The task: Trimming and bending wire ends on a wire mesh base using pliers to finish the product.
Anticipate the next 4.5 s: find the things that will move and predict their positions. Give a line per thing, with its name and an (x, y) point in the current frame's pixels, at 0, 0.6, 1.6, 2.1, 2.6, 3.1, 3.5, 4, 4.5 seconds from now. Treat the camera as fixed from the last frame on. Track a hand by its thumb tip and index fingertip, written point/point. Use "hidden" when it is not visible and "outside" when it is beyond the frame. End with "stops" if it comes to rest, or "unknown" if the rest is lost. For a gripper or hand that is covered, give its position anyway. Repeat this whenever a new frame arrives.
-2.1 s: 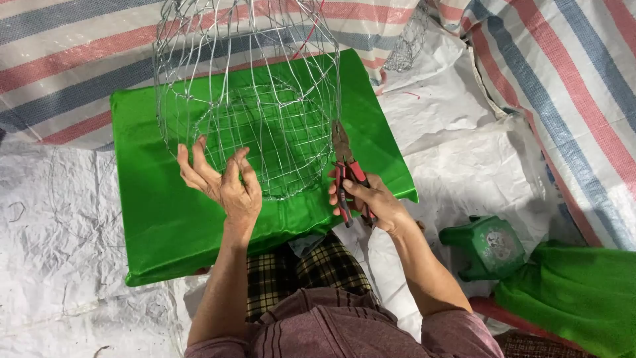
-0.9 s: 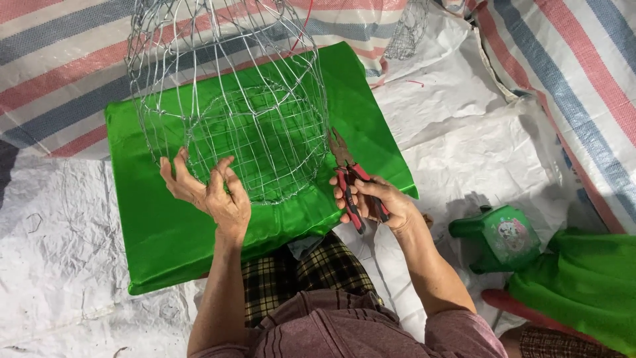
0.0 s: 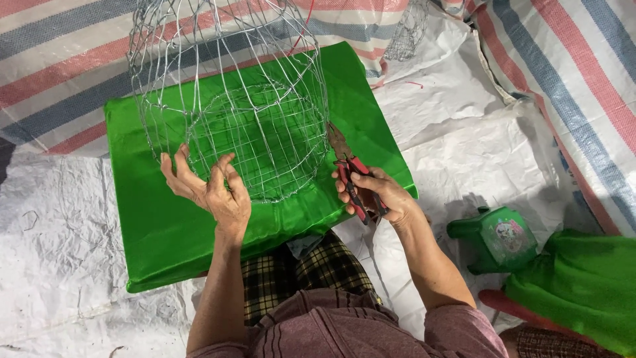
red-handled pliers: (349, 165) (352, 156) (354, 152) (352, 153) (348, 158) (347, 183) (334, 195) (321, 192) (320, 189)
right hand: (351, 177)/(340, 176) (357, 169)/(337, 163) (351, 166)/(345, 167) (351, 165)/(343, 168) (346, 169)/(333, 172) (347, 199)/(334, 198) (338, 212)/(322, 210) (325, 208)/(302, 205) (316, 205)/(302, 204)

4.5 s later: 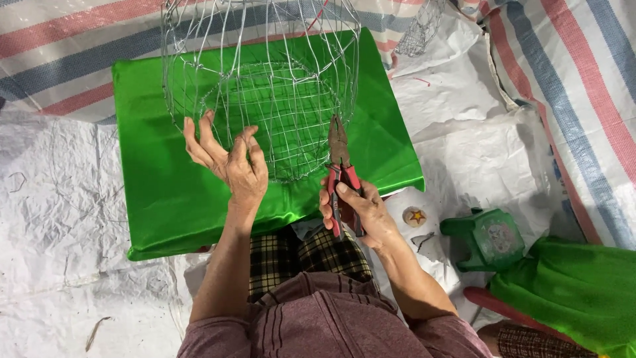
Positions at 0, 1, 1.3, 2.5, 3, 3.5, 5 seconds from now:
silver wire mesh cage: (261, 72) (264, 70) (262, 72) (264, 84) (265, 95) stops
red-handled pliers: (341, 170) (344, 160) (348, 160) (371, 203) (349, 232) (324, 218) (316, 202)
left hand: (248, 136)/(254, 129) (247, 136)/(254, 130) (246, 136)/(254, 129) (253, 160)/(245, 149) (273, 179)/(223, 166) (276, 171)/(226, 158) (272, 172)/(250, 175)
right hand: (336, 185)/(320, 183) (342, 176)/(326, 175) (346, 175)/(332, 176) (369, 211)/(355, 206) (347, 243)/(337, 240) (327, 225)/(308, 221) (312, 209)/(303, 205)

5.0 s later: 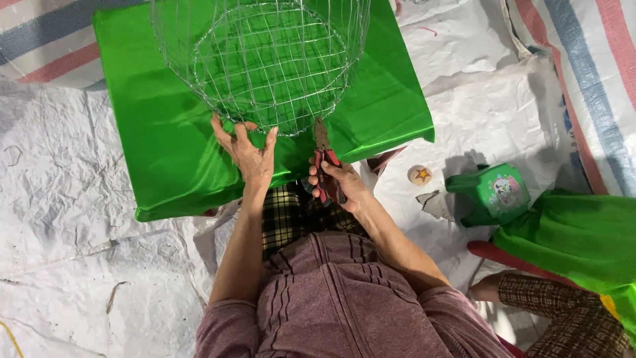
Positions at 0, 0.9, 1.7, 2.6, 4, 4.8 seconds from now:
red-handled pliers: (324, 156) (318, 174) (316, 167) (312, 176) (309, 172) (304, 168)
right hand: (320, 163)/(310, 160) (322, 180)/(303, 179) (313, 175)/(305, 176) (313, 185)/(305, 186) (305, 181)/(298, 184) (303, 179)/(292, 179)

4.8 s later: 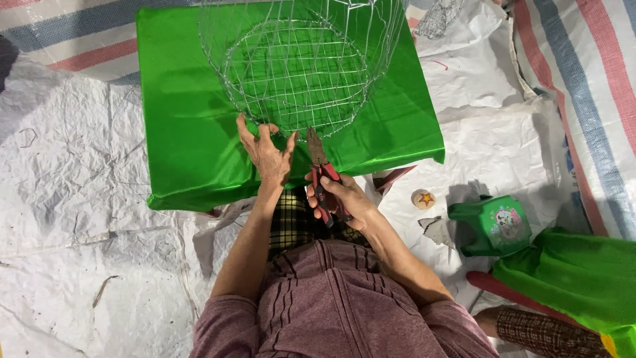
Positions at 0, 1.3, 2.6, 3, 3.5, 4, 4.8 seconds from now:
silver wire mesh cage: (297, 44) (297, 42) (291, 32) (291, 32) (294, 35) (296, 38) (294, 45)
red-handled pliers: (321, 168) (321, 177) outside (408, 21) (396, 34) (423, 98) (361, 167)
left hand: (297, 131)/(273, 132) (295, 132)/(274, 131) (183, 10)/(181, 7) outside outside (174, 64)/(169, 53) (286, 149)/(275, 145)
right hand: (319, 179)/(308, 179) (320, 190)/(311, 189) (400, 5)/outside (394, 30)/(392, 20) (381, 48)/(383, 38) (403, 108)/(400, 101) (363, 185)/(365, 176)

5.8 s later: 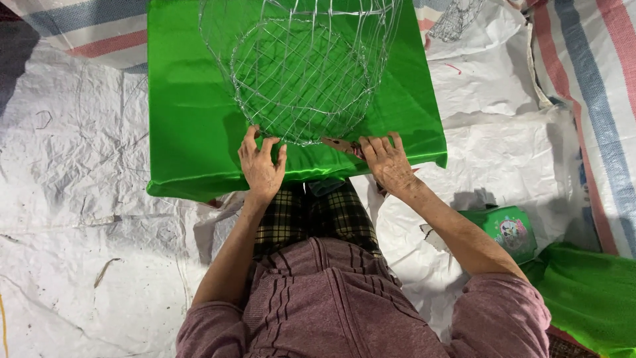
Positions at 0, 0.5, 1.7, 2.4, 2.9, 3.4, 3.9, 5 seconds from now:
left hand: (283, 144)/(275, 143) (319, 177)/(319, 175) (297, 156)/(295, 151) (301, 144)/(289, 145) (299, 143)/(281, 127) (299, 143)/(287, 130) stops
right hand: (368, 149)/(360, 139) (375, 173)/(377, 158) (368, 165)/(367, 154) (368, 157)/(363, 127) (365, 157)/(366, 138) (363, 145)/(364, 133) (373, 153)/(366, 133) (363, 154)/(371, 141)

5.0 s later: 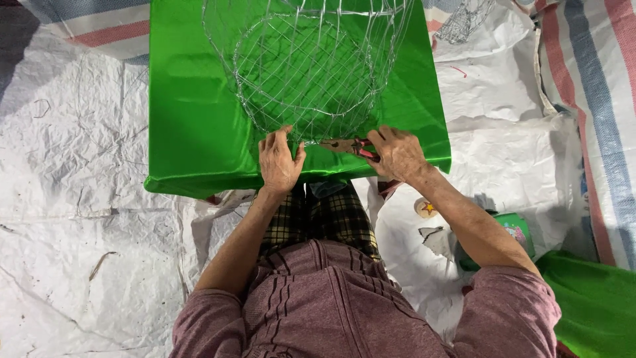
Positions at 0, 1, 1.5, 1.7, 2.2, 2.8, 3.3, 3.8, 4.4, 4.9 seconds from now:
red-handled pliers: (358, 146) (359, 154) (367, 168) (358, 185) (337, 189) (332, 180) stops
left hand: (300, 144)/(290, 130) (301, 144)/(292, 131) (301, 144)/(290, 130) (303, 148)/(289, 127) (316, 199)/(311, 192) (316, 188)/(317, 199) (316, 183)/(319, 199) (296, 167)/(288, 180) (286, 134)/(287, 127) (285, 135)/(285, 138)
right hand: (366, 157)/(374, 144) (371, 156)/(374, 159) (376, 174)/(379, 171) (364, 201)/(368, 190) (343, 199)/(339, 205) (326, 191)/(320, 195) (318, 189)/(314, 192) (319, 184)/(311, 180) (321, 185)/(310, 182) (322, 186)/(309, 176)

